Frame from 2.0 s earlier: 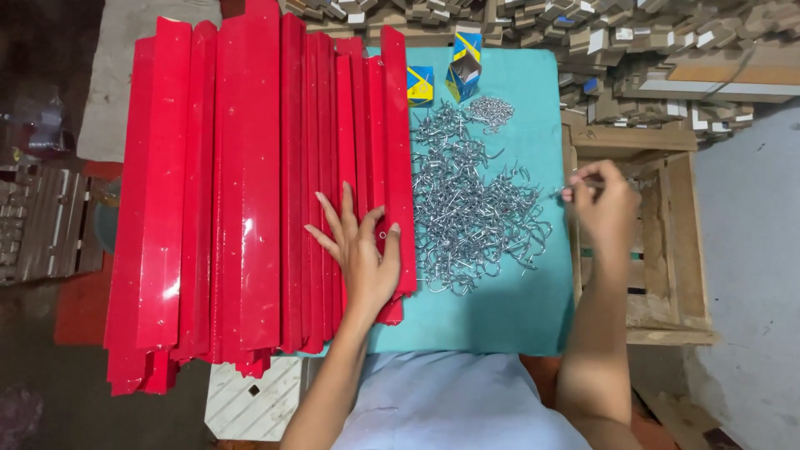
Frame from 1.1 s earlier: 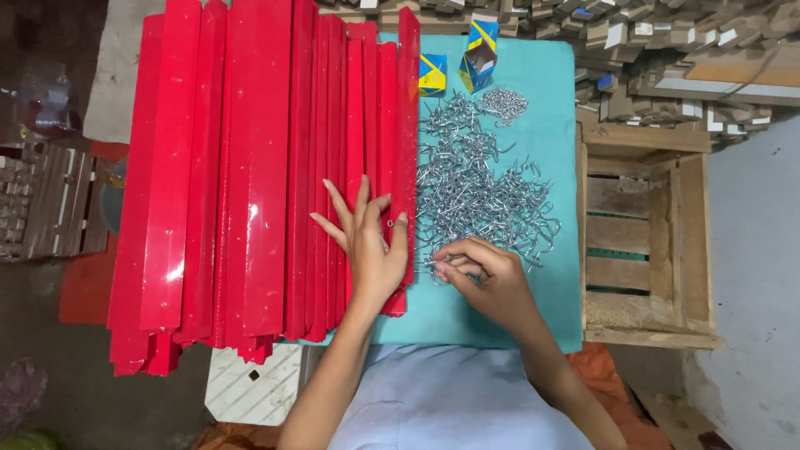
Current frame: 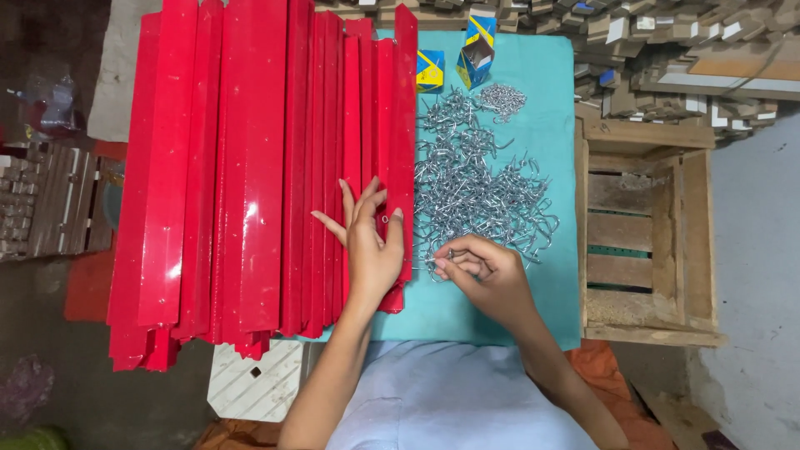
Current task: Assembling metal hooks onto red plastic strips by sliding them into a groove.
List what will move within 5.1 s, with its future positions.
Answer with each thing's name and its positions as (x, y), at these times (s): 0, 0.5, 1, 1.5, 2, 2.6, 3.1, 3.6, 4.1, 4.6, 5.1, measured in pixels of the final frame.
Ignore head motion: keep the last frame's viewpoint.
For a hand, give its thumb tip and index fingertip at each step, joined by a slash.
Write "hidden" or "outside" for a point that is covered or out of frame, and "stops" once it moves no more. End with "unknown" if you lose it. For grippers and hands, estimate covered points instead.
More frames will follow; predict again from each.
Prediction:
metal hook: hidden hidden hidden hidden hidden hidden hidden hidden (513, 197) (444, 184) (451, 175)
right hand: (442, 263)/(439, 254) (446, 256)/(446, 244) (451, 253)/(448, 243) (447, 253)/(446, 241) (447, 253)/(446, 241) (432, 254)/(428, 243) (431, 266)/(432, 228) (505, 221)/(507, 201) (513, 201)/(510, 199) (475, 176)/(460, 168) (460, 186)/(456, 165)

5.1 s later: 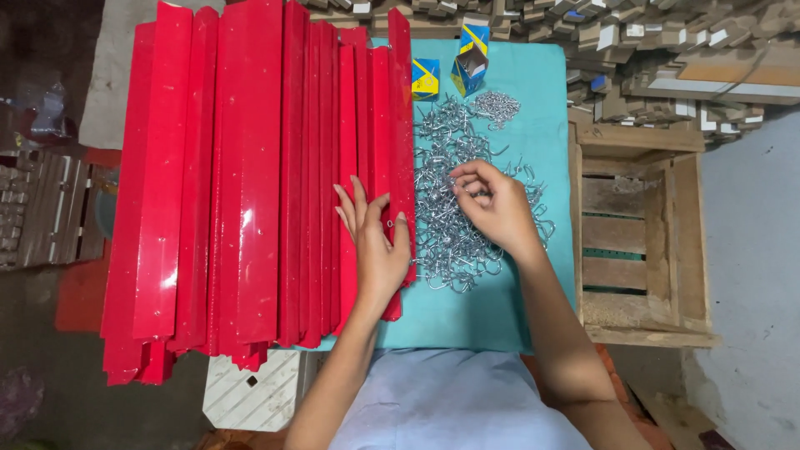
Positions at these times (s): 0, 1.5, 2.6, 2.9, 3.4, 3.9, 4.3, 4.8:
metal hook: (449, 183) (440, 186) (425, 178) (430, 181) (418, 194) (418, 195) (416, 201) (414, 202)
right hand: (458, 193)/(454, 172) (454, 189)/(449, 180) (430, 182)/(431, 164) (441, 179)/(437, 165) (434, 182)/(435, 171) (431, 185)/(437, 174) (424, 202)/(434, 186) (424, 206)/(433, 191)

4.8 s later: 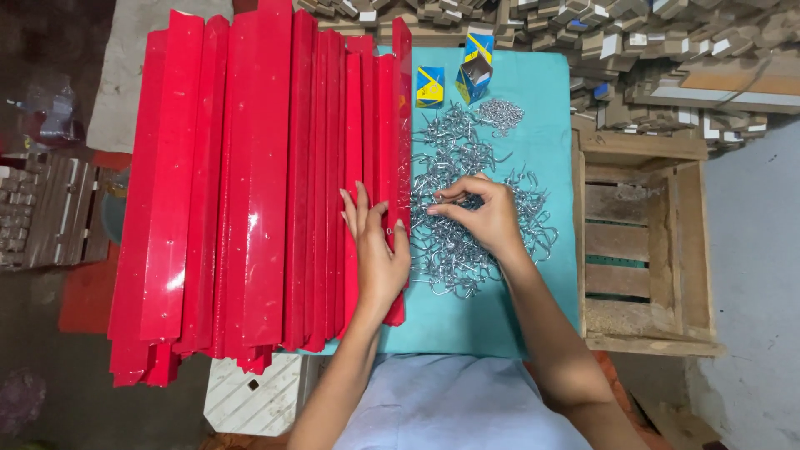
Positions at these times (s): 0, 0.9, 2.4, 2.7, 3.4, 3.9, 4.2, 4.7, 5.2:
metal hook: hidden hidden (523, 149) (478, 140) (422, 135) stops
right hand: (429, 211)/(438, 197) (487, 162)/(501, 139) (521, 162)/(521, 146) (489, 141)/(491, 136) (436, 146)/(425, 138) stops

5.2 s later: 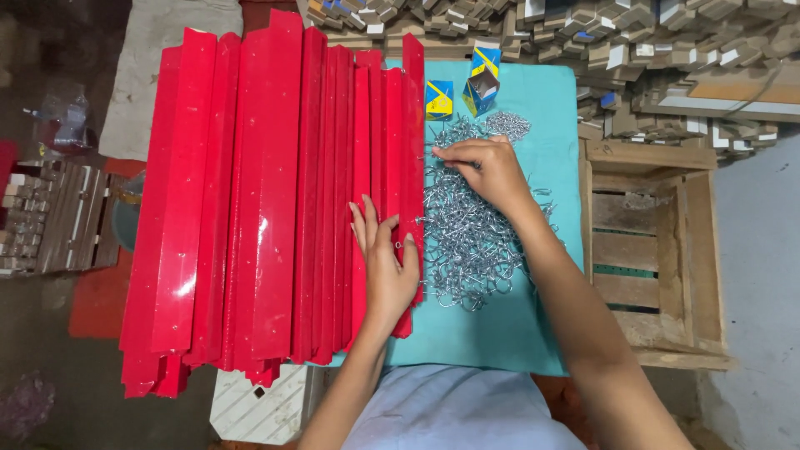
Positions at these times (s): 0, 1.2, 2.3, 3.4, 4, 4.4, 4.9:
metal hook: (430, 150) (431, 150) (419, 154) (423, 158) (425, 163) stops

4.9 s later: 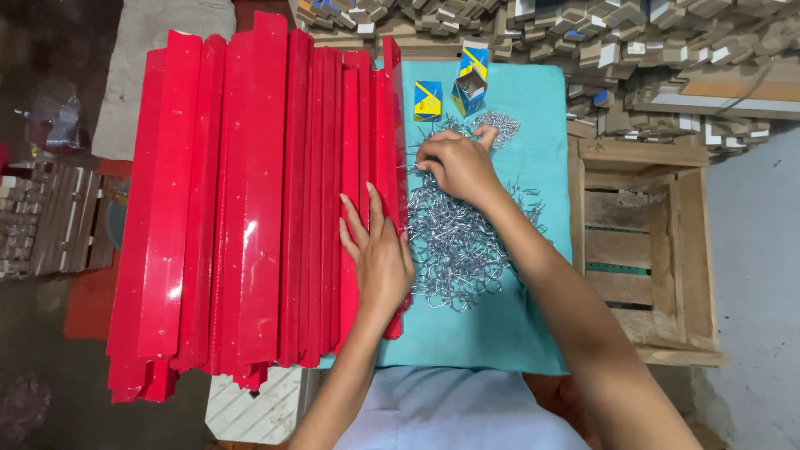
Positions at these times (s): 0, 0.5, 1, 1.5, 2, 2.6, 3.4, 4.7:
red plastic strip: (396, 174) (396, 175) (397, 177) (405, 181) (401, 196) (397, 206) (399, 201) (401, 183)
metal hook: hidden hidden hidden (423, 292) (421, 314) (413, 324) (414, 324) (419, 325)
metal hook: hidden hidden hidden (422, 226) (415, 252) (414, 255) stops
metal hook: (412, 166) (414, 167) (415, 167) (417, 160) (412, 182) (408, 195) (417, 192) hidden
left hand: (404, 237)/(395, 230) (405, 238)/(395, 226) (407, 239)/(397, 228) (412, 232)/(397, 227) (406, 202)/(389, 200) (392, 199)/(386, 200) (394, 195)/(388, 202) (397, 191)/(387, 203)
right hand: (423, 165)/(423, 164) (423, 164)/(421, 165) (424, 164)/(424, 165) (428, 160)/(428, 156) (423, 183)/(421, 179) (417, 196)/(418, 195) (428, 195)/(424, 187) (415, 186)/(408, 171)

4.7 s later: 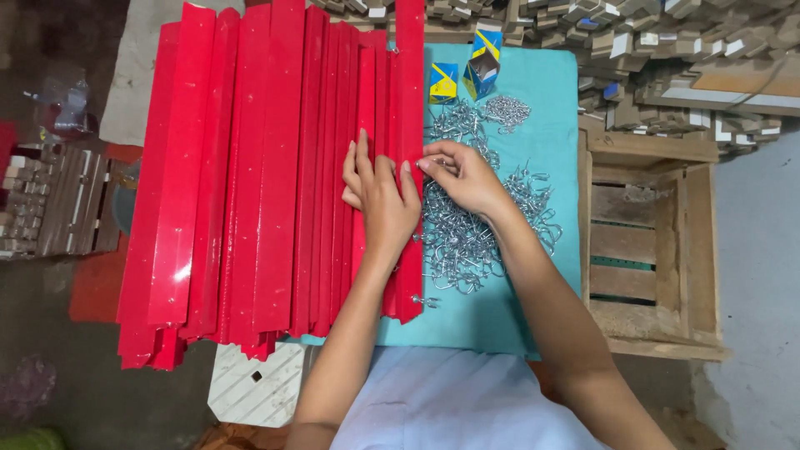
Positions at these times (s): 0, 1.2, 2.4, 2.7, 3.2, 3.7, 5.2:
red plastic strip: (410, 160) (405, 171) (405, 177) stops
metal hook: hidden hidden (467, 144) (460, 127) (451, 99) (428, 97) (421, 107)
right hand: (423, 164)/(417, 148) (516, 168)/(525, 169) (469, 148)/(464, 114) (464, 135)/(456, 118) (461, 88)/(456, 77) (442, 93)/(442, 85) (440, 101)/(440, 92)

